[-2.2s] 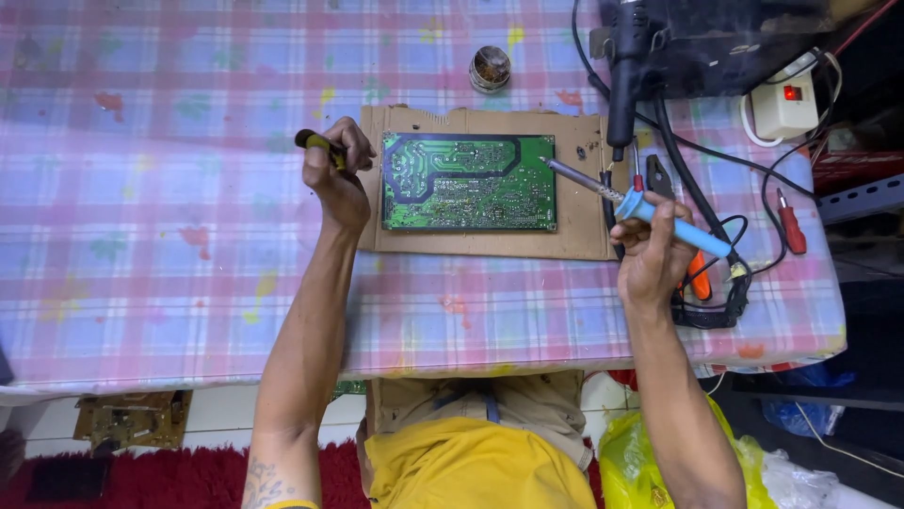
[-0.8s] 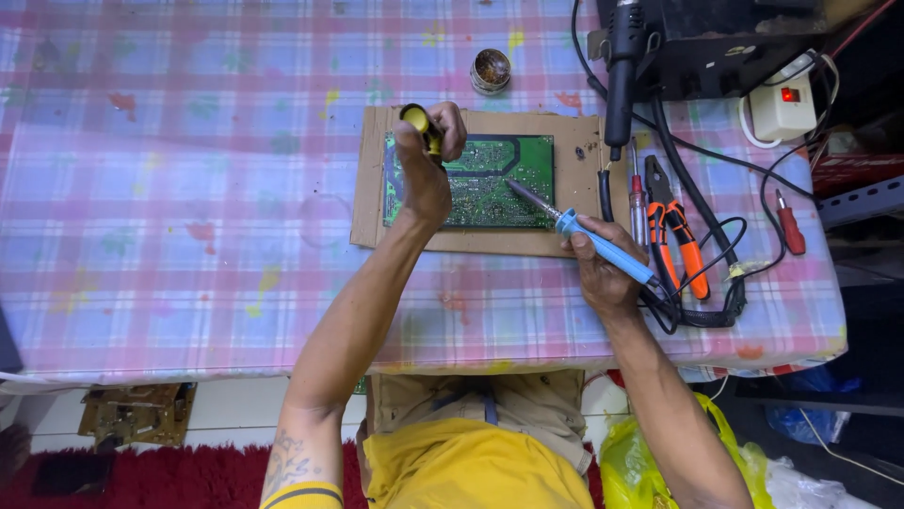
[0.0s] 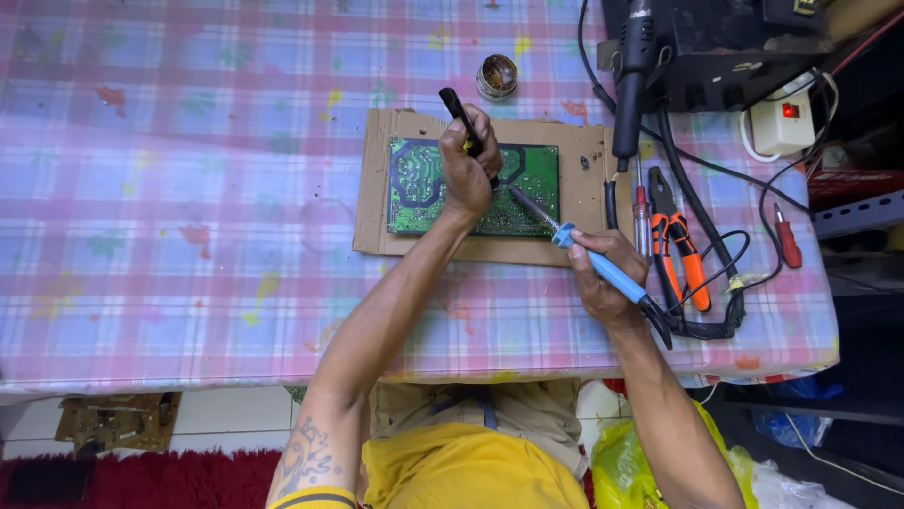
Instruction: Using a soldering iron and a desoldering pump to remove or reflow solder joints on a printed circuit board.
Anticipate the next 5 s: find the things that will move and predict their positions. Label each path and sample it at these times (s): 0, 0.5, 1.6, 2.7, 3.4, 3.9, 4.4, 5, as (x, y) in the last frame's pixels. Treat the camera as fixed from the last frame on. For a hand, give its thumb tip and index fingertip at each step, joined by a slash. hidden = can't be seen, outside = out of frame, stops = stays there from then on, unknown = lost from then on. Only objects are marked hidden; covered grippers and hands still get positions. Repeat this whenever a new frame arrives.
blue-handled soldering iron: (568, 238) (566, 236) (565, 228) (563, 233) (572, 227) (582, 219) (578, 218) (575, 210)
black and yellow desoldering pump: (468, 133) (473, 139) (481, 123) (434, 149) (437, 154) (438, 157) (437, 154) (438, 142)
left hand: (461, 123)/(481, 136) (464, 126)/(488, 140) (469, 107)/(497, 124) (394, 151)/(455, 162) (400, 155)/(460, 168) (401, 159)/(460, 171) (403, 147)/(458, 168) (420, 128)/(459, 154)
right hand: (572, 243)/(572, 238) (563, 245)/(565, 238) (565, 238)/(567, 231) (571, 236)/(572, 231) (578, 227)/(578, 226) (595, 215)/(593, 212) (588, 215)/(587, 213) (587, 206)/(587, 205)

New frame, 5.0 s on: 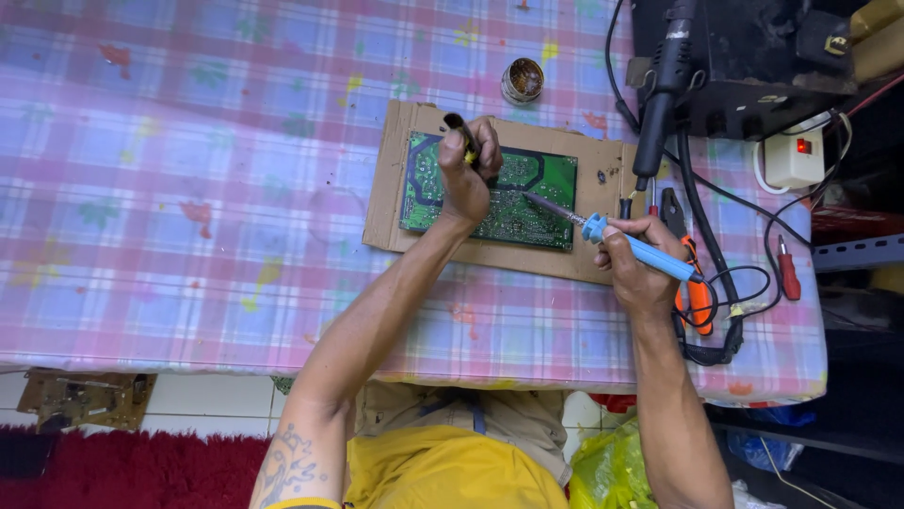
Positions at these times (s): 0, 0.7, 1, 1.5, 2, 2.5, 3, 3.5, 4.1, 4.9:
blue-handled soldering iron: (596, 229) (600, 237) (639, 247) (614, 242) (600, 231) (597, 234) (596, 227) (596, 232) (603, 234) (589, 237)
black and yellow desoldering pump: (468, 147) (516, 124) (538, 142) (473, 136) (473, 159) (494, 117) (504, 113) (541, 127) (491, 90) (490, 139)
left hand: (452, 131)/(487, 161) (497, 111)/(523, 116) (512, 139)/(548, 143) (432, 137)/(476, 128) (421, 159)/(483, 176) (475, 100)/(501, 108) (487, 100)/(509, 105) (516, 113)/(550, 123) (472, 89)/(487, 78) (468, 122)/(498, 146)
right hand: (610, 227)/(608, 226) (609, 238)/(609, 235) (653, 249)/(645, 243) (630, 243)/(626, 238) (613, 232)/(609, 228) (610, 237)/(607, 233) (608, 228)/(606, 225) (610, 233)/(607, 232) (621, 235)/(616, 234) (599, 238)/(598, 239)

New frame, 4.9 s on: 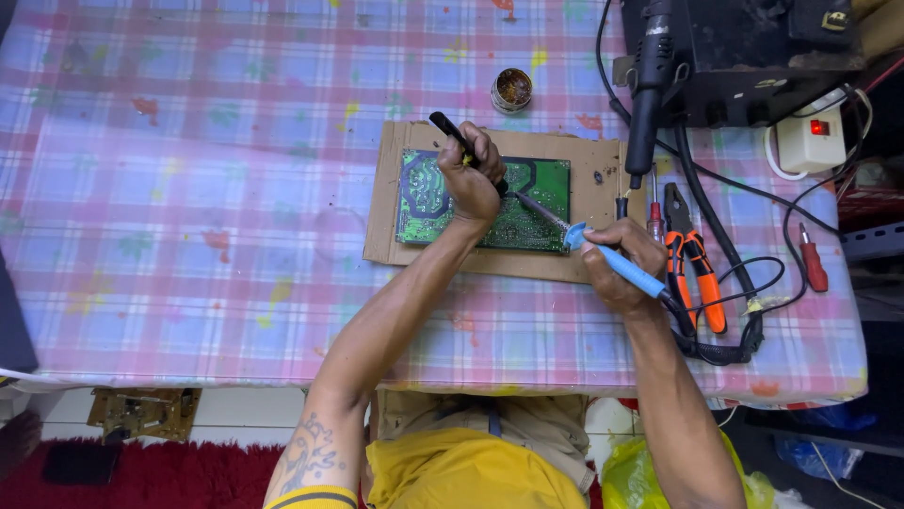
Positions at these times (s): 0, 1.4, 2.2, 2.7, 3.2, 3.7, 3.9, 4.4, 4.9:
blue-handled soldering iron: (578, 238) (648, 221) (545, 158) (542, 153) (555, 159) (553, 161) (552, 163) (560, 166) (579, 171)
black and yellow desoldering pump: (466, 150) (461, 127) (396, 134) (430, 150) (442, 153) stops
green printed circuit board: (504, 208) (504, 208) (504, 208) (506, 223) (530, 236) (517, 232) (507, 235) (518, 237) (584, 259)
left hand: (449, 135)/(481, 155) (443, 119)/(466, 108) (401, 144)/(395, 122) (411, 149)/(422, 148) (396, 132)/(403, 125) (408, 139)/(417, 127) (409, 137)/(414, 117) (381, 134)/(404, 131) (414, 131)/(451, 132)
right hand: (588, 238)/(587, 238) (663, 227)/(662, 217) (499, 257)/(521, 170) (499, 256)/(520, 160) (503, 255)/(529, 169) (501, 255)/(529, 173) (500, 258)/(526, 176) (501, 256)/(534, 182) (503, 269)/(552, 189)

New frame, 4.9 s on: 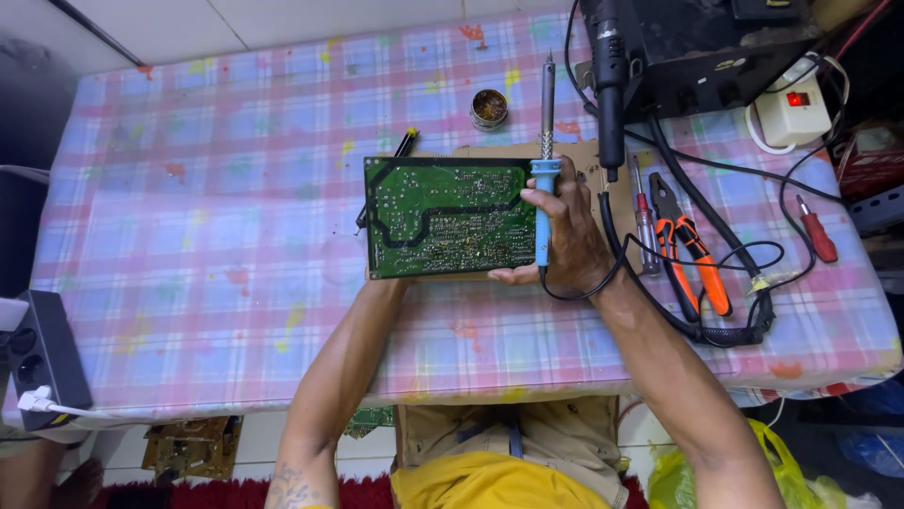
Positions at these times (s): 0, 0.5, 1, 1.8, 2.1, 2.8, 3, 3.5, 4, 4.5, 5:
blue-handled soldering iron: (545, 171) (530, 179) (530, 178) (566, 153) (542, 170) (602, 168) (595, 203) (590, 243) stops
green printed circuit board: (455, 218) (440, 229) (439, 230) (471, 187) (462, 212) (474, 218) stops
left hand: (391, 157)/(425, 153) (382, 167)/(414, 162) (357, 220)/(388, 215) (381, 158)/(414, 154) (372, 163)/(406, 157) (445, 206)/(418, 166) stops
right hand: (490, 273)/(521, 191) (480, 282)/(508, 203) (480, 281)/(510, 202) (503, 250)/(544, 169) (496, 266)/(518, 187) (586, 198)/(592, 181) (613, 209)/(609, 195) (607, 226)/(609, 241) (606, 230)/(604, 243) (605, 228)/(604, 241) (600, 226)/(596, 238)

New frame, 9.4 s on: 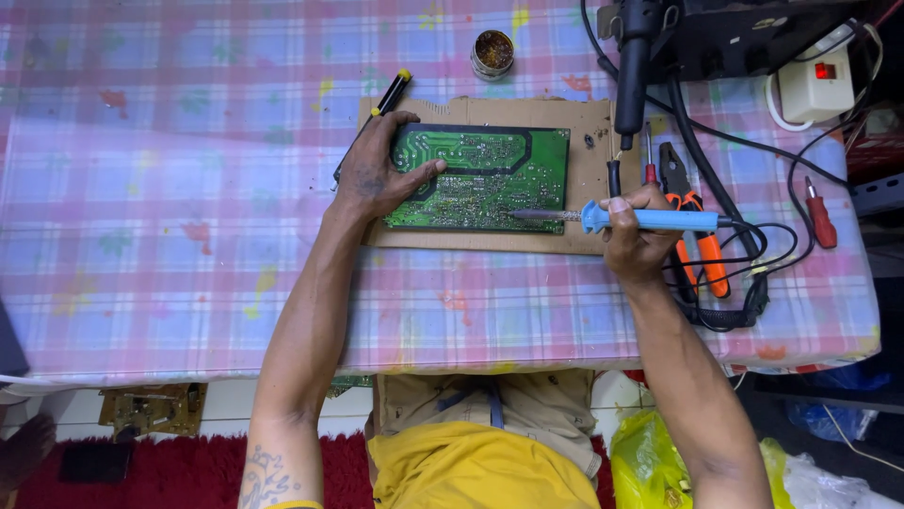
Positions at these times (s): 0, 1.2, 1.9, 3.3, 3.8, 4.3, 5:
blue-handled soldering iron: (596, 218) (591, 216) (589, 216) (590, 217) (607, 212) (633, 186) (607, 196)
right hand: (616, 196)/(607, 210) (611, 195)/(602, 209) (611, 196)/(600, 207) (611, 196)/(600, 211) (632, 194)/(618, 206) (665, 179)/(647, 178) (625, 191)/(616, 186)

